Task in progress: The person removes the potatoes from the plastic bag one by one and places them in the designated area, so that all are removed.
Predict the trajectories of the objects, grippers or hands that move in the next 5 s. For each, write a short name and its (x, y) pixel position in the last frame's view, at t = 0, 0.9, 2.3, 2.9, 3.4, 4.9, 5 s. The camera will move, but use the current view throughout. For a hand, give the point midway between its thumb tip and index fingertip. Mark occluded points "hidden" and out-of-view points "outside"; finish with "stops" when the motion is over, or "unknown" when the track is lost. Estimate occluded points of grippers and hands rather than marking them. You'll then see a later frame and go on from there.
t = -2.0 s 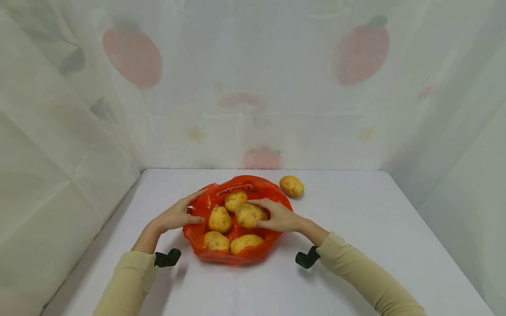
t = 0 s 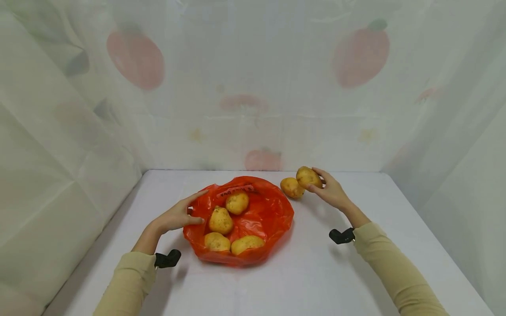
brown-speckled yellow potato: (309, 179) (318, 183) (316, 188) stops
right hand: (304, 178) (314, 182) (313, 187) (312, 186) (312, 187) (308, 181) (306, 181)

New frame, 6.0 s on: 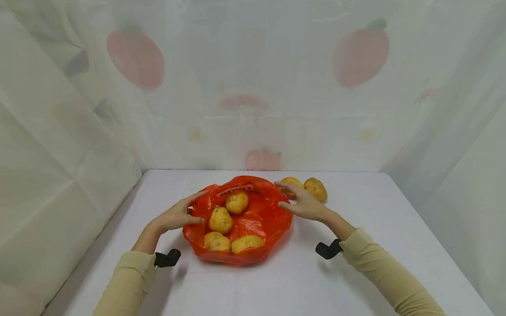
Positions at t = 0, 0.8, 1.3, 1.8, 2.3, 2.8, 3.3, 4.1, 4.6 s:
large oval yellow potato: (247, 244) (247, 244) (247, 244) (247, 244) (247, 244) (248, 245) (249, 243) (252, 226) (261, 213)
right hand: (271, 195) (252, 216) (245, 227) (243, 236) (243, 244) (242, 246) (243, 244) (246, 226) (255, 214)

